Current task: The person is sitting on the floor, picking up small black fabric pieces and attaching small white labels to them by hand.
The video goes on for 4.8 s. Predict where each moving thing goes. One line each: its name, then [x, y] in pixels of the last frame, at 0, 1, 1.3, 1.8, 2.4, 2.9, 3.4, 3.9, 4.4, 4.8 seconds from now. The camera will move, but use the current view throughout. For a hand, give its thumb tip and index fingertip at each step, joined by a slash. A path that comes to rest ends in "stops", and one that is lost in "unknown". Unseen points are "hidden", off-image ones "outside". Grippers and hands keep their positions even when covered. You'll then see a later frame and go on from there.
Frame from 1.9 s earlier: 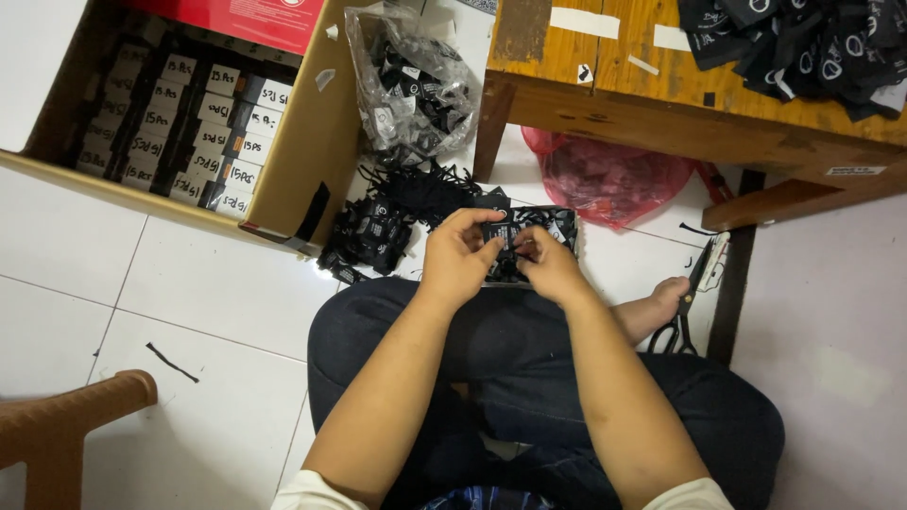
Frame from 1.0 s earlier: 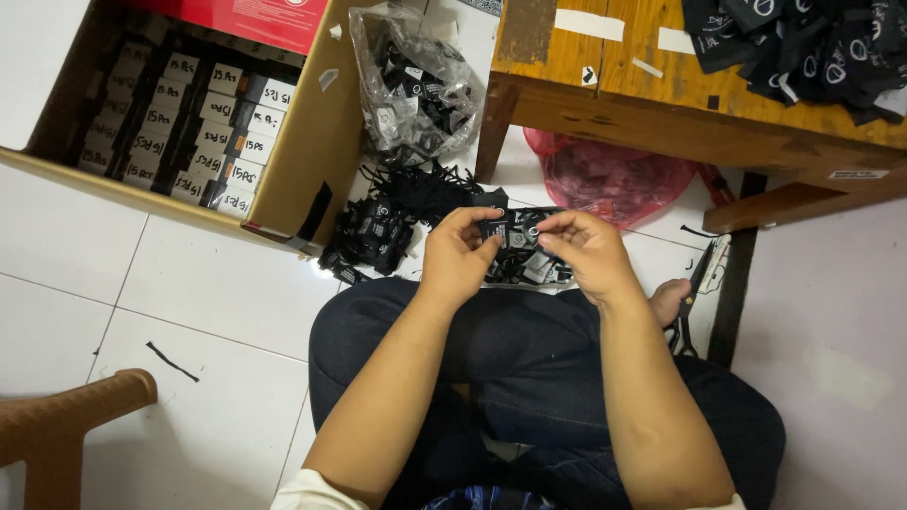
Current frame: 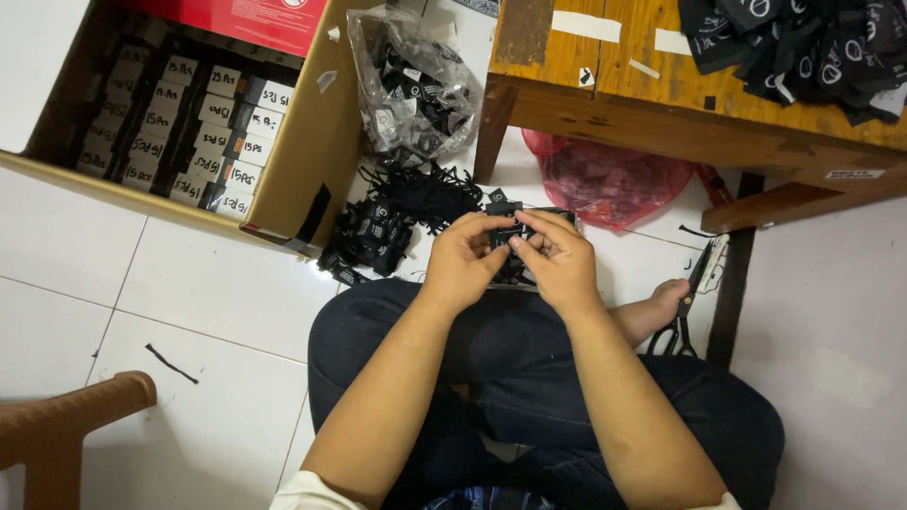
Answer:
black fabric label with white logo: hidden hidden [495, 272] [514, 259] [519, 241] [521, 233] hidden hidden hidden hidden
left hand: [504, 253]/[512, 227] [490, 238]/[496, 218] [489, 237]/[495, 217] [490, 237]/[494, 217] [491, 245]/[494, 218] [505, 260]/[502, 222] [509, 261]/[510, 227] [506, 258]/[504, 222] [512, 254]/[509, 217] [504, 254]/[513, 236]
right hand: [514, 241]/[519, 213] [490, 283]/[486, 275] [493, 279]/[492, 269] [508, 268]/[509, 254] [534, 241]/[540, 228] [518, 240]/[543, 235] [515, 243]/[522, 221] [518, 254]/[527, 212] [513, 261]/[518, 212] [511, 261]/[511, 217]

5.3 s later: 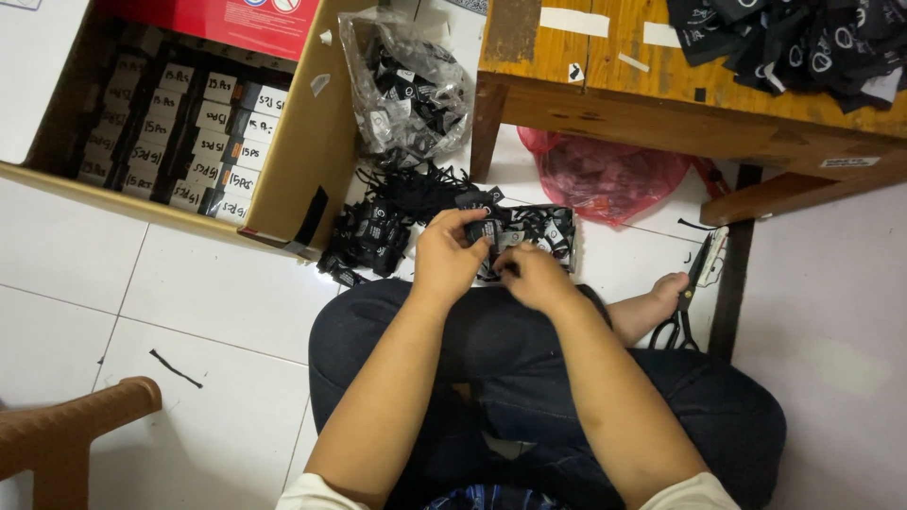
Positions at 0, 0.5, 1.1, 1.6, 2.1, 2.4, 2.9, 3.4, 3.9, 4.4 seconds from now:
black fabric label with white logo: [503, 268] [494, 266] [522, 248] [526, 231] [525, 234] [522, 234] [513, 233] hidden hidden hidden
left hand: [486, 243]/[484, 215] [485, 244]/[484, 215] [484, 247]/[485, 217] [489, 250]/[492, 219] [489, 251]/[494, 219] [491, 253]/[495, 219] [497, 256]/[497, 217] [498, 259]/[504, 226] [494, 245]/[492, 220] [496, 249]/[496, 222]
right hand: [505, 279]/[499, 269] [496, 275]/[497, 268] [529, 248]/[519, 241] [527, 236]/[530, 225] [528, 241]/[540, 213] [528, 237]/[534, 226] [511, 249]/[518, 214] [508, 251]/[516, 212] [528, 232]/[524, 205] [543, 216]/[523, 220]

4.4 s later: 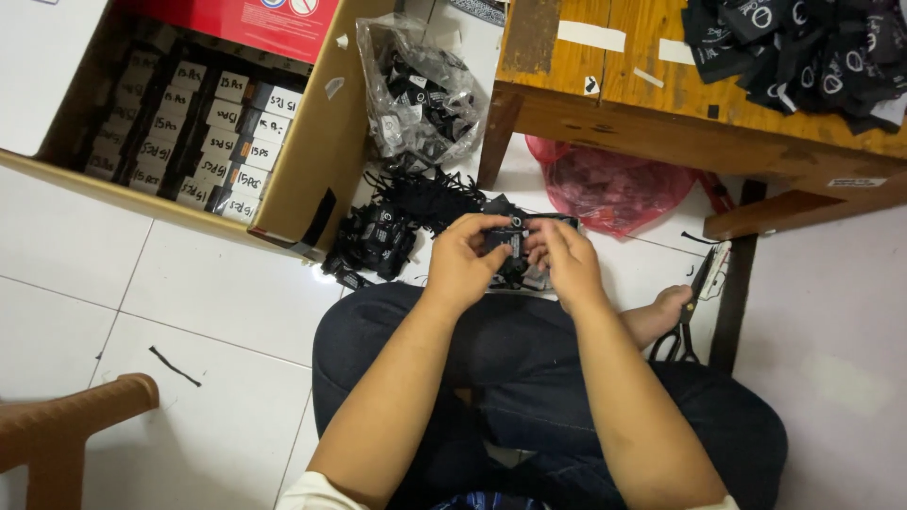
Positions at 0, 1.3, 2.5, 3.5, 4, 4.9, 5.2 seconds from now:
stack of black fabric labels: [505, 241] [529, 256] stops
left hand: [504, 252]/[505, 225] [529, 257]/[541, 254] [533, 262]/[534, 255] stops
right hand: [550, 221]/[530, 224] [543, 251]/[552, 227] [543, 254]/[543, 246] [538, 261]/[546, 225] [538, 259]/[546, 241] [549, 258]/[550, 242] [543, 258]/[548, 231]

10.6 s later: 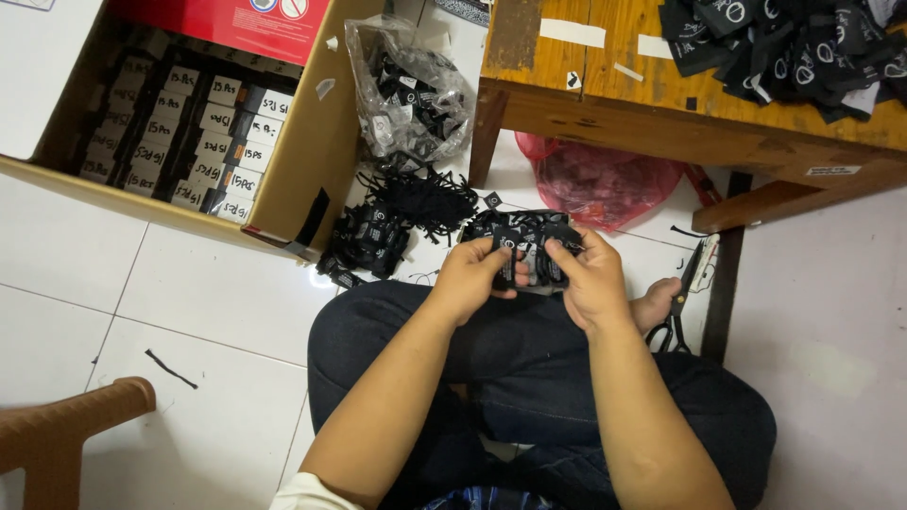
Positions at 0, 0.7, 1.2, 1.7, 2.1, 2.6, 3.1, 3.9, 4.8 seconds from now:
stack of black fabric labels: [530, 256] [522, 257] [518, 256] [526, 253] [520, 257] [526, 261] [522, 259] [520, 254] [507, 260]
left hand: [510, 247]/[519, 255] [508, 250]/[517, 255] [517, 253]/[517, 256] [510, 247]/[519, 252] [512, 257]/[514, 258] [509, 250]/[521, 257] [522, 260]/[521, 259] [516, 268]/[526, 267] [512, 257]/[523, 259]
right hand: [546, 239]/[555, 232] [534, 245]/[536, 238] [527, 253]/[529, 230] [533, 245]/[538, 234] [529, 250]/[533, 243] [521, 252]/[523, 237] [539, 256]/[524, 244] [520, 258]/[514, 237] [512, 267]/[532, 222]

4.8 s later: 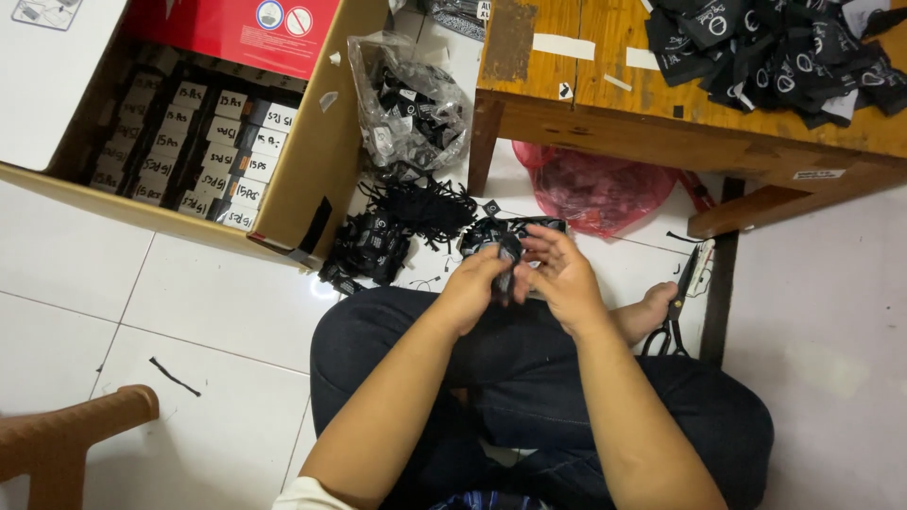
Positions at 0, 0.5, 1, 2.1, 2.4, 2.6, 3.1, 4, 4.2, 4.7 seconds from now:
stack of black fabric labels: [506, 264] [505, 253] [492, 265] [470, 258] [475, 256] [498, 266] [505, 265] [515, 247] [501, 252] [477, 261]
left hand: [511, 260]/[522, 263] [515, 252]/[524, 256] [479, 234]/[498, 241] [470, 251]/[479, 247] [477, 250]/[489, 248] [487, 254]/[517, 248] [489, 249]/[517, 246] [506, 252]/[504, 243] [493, 247]/[517, 257] [472, 252]/[487, 240]
right hand: [511, 271]/[530, 227] [506, 269]/[501, 274] [493, 284]/[498, 292] [481, 278]/[499, 298] [497, 276]/[515, 277] [504, 270]/[513, 230] [503, 273]/[502, 235] [540, 257]/[545, 244] [519, 265]/[515, 259] [487, 281]/[482, 280]

